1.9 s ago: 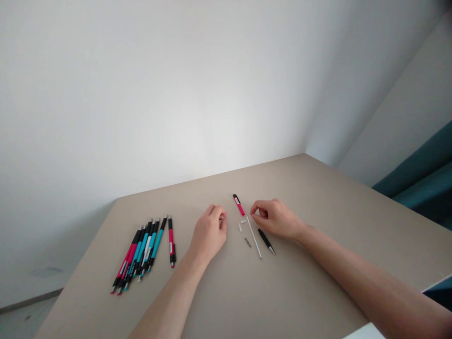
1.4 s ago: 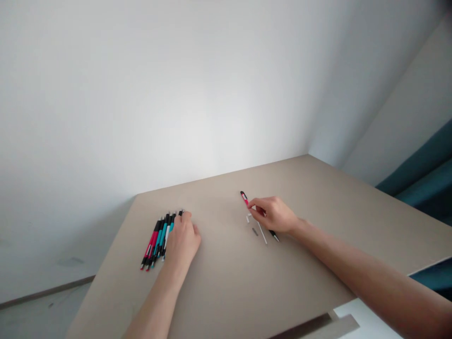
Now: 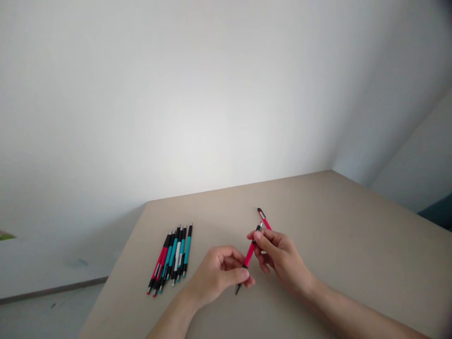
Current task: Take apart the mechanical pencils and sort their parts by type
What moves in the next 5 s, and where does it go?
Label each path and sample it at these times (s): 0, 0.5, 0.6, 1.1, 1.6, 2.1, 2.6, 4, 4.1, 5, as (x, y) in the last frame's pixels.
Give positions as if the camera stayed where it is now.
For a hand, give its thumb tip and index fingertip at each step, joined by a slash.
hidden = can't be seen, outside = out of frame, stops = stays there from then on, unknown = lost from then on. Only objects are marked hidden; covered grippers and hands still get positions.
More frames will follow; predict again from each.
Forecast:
pink mechanical pencil with black grip: (250, 254) (252, 270) (254, 268) (239, 270) (237, 277) (230, 271) (229, 269) (250, 247) (254, 257) (238, 265)
metal cone tip: (237, 291) (251, 315) (249, 311) (251, 315) (253, 319) hidden hidden (266, 220) (259, 219) hidden
left hand: (252, 273)/(250, 271) (262, 274)/(260, 284) (265, 276)/(260, 282) (231, 244)/(239, 242) (227, 240)/(230, 251) (219, 237)/(224, 236) (220, 238)/(223, 241) (251, 268)/(246, 264) (249, 265)/(250, 275) (227, 245)/(225, 257)
right hand: (254, 233)/(251, 243) (247, 248)/(249, 264) (249, 246)/(250, 261) (236, 287)/(234, 304) (235, 301)/(241, 315) (234, 299)/(241, 323) (232, 300)/(243, 316) (255, 231)/(249, 237) (254, 235)/(248, 246) (240, 272)/(252, 292)

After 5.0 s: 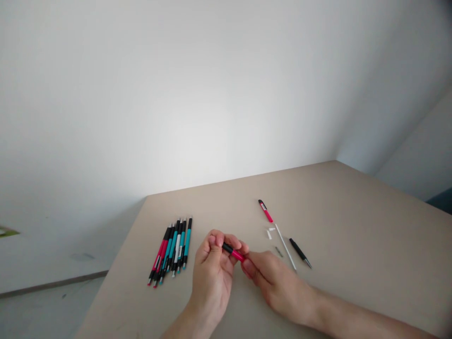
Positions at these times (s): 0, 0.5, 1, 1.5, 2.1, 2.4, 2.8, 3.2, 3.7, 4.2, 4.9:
pink mechanical pencil with black grip: (237, 255) (242, 264) (244, 234) (243, 237) (248, 232) (247, 236) (246, 236) (258, 229) (262, 225) (264, 225) (266, 221)
left hand: (226, 235)/(224, 247) (217, 236)/(231, 244) (223, 243)/(231, 232) (217, 237)/(219, 253) (225, 237)/(226, 244) (222, 238)/(219, 261) (220, 233)/(216, 259) (241, 245)/(238, 254) (242, 237)/(242, 259) (254, 246)/(247, 261) (247, 241)/(252, 262)
right hand: (240, 262)/(253, 282) (250, 270)/(263, 290) (260, 220)/(274, 244) (257, 226)/(268, 249) (263, 215)/(277, 242) (261, 218)/(277, 248) (261, 224)/(275, 252) (257, 222)/(257, 232) (261, 224)/(259, 224) (258, 228)/(255, 222) (262, 228)/(258, 214)

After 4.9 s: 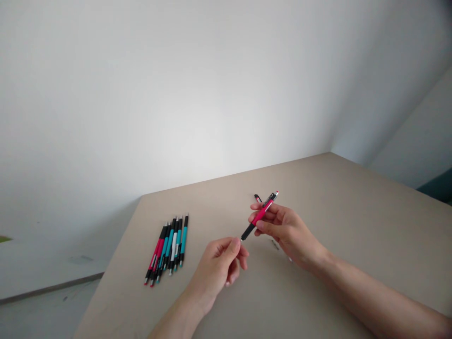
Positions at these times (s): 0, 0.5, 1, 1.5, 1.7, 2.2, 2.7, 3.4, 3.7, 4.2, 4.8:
pink mechanical pencil with black grip: (259, 216) (260, 216) (271, 205) (280, 199) (285, 196) (270, 206) (271, 207) (268, 212) (263, 222) (246, 242) (232, 255)
left hand: (241, 237)/(247, 257) (241, 242)/(249, 254) (270, 272)/(267, 274) (273, 262)/(278, 263) (271, 258)/(271, 264) (259, 248)/(258, 250) (256, 244)/(254, 250) (262, 255)/(261, 259) (256, 256)/(262, 263) (235, 225)/(236, 246) (230, 234)/(224, 251)
right hand: (255, 222)/(251, 209) (256, 221)/(252, 211) (266, 207)/(264, 199) (275, 197)/(271, 190) (279, 194)/(275, 188) (266, 209)/(261, 201) (266, 214)/(264, 206) (262, 213)/(256, 207) (258, 227)/(260, 232) (245, 258)/(239, 248) (283, 231)/(294, 235)

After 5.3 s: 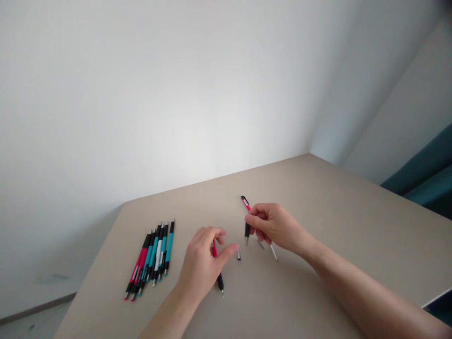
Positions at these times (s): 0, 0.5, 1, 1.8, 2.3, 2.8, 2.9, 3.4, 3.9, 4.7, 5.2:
black pencil grip section: (247, 228) (234, 237) (233, 240) (235, 239) (234, 248) (236, 241) (236, 239) (237, 240) (247, 218) (265, 207) (258, 218)
metal cone tip: (246, 241) (226, 240) hidden hidden hidden hidden hidden hidden hidden (260, 236) (260, 236)
left hand: (234, 245)/(225, 240) (227, 242)/(229, 244) (224, 239)/(219, 263) (228, 242)/(230, 240) (221, 247)/(223, 264) (224, 236)/(220, 268) (223, 234)/(220, 266) (223, 235)/(222, 266) (236, 248)/(242, 249) (234, 252)/(238, 248) (219, 244)/(224, 237)
right hand: (245, 218)/(249, 228) (235, 231)/(245, 245) (234, 233)/(241, 250) (231, 222)/(249, 244) (229, 237)/(245, 261) (232, 241)/(232, 247) (231, 243)/(229, 242) (229, 242)/(222, 246) (245, 217)/(241, 216) (263, 208)/(255, 211) (258, 219)/(250, 223)

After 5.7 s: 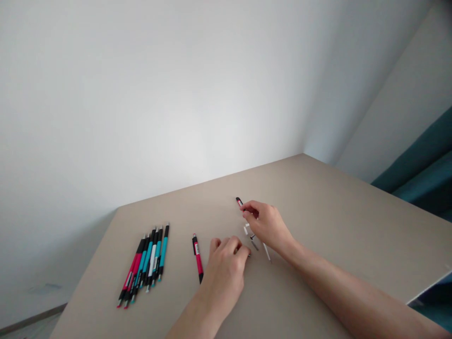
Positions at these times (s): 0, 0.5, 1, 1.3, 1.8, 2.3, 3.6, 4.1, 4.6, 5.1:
pink mechanical pencil with black grip: (198, 262) (198, 262) (201, 269) (208, 267) (222, 244) (236, 215) (236, 216) (235, 217) (235, 223) (236, 227)
black pencil grip section: (244, 225) (237, 230) (237, 236) (237, 238) (238, 241) (239, 246) stops
left hand: (239, 254)/(250, 259) (222, 248)/(225, 241) (209, 244)/(197, 228) (201, 241)/(202, 231) (213, 231)/(214, 226) (227, 242)/(229, 252) (220, 240)/(220, 258) (221, 242)/(222, 259) (225, 244)/(224, 263) (228, 246)/(226, 270)
right hand: (246, 212)/(240, 212) (245, 230)/(238, 232) (247, 240)/(243, 241) (236, 235)/(235, 239) (218, 256)/(230, 260) (229, 221)/(231, 230) (231, 225)/(229, 212) (231, 227)/(230, 218) (227, 222)/(231, 229) (229, 227)/(230, 235)

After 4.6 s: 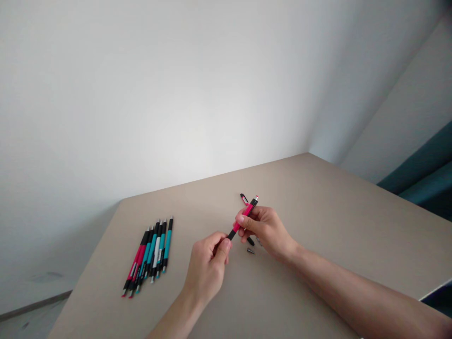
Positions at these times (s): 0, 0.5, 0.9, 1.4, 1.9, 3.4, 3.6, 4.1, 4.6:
left hand: (232, 238)/(230, 257) (236, 240)/(233, 263) (229, 237)/(229, 239) (230, 235)/(223, 265) (233, 240)/(234, 237) (235, 234)/(242, 246) (235, 233)/(240, 244) (236, 232)/(242, 244) (236, 232)/(242, 248)
right hand: (236, 216)/(238, 224) (238, 221)/(238, 229) (241, 203)/(238, 220) (244, 206)/(256, 234) (244, 204)/(251, 231) (239, 214)/(235, 207) (237, 218)/(233, 214) (234, 229)/(229, 218) (233, 230)/(230, 214)

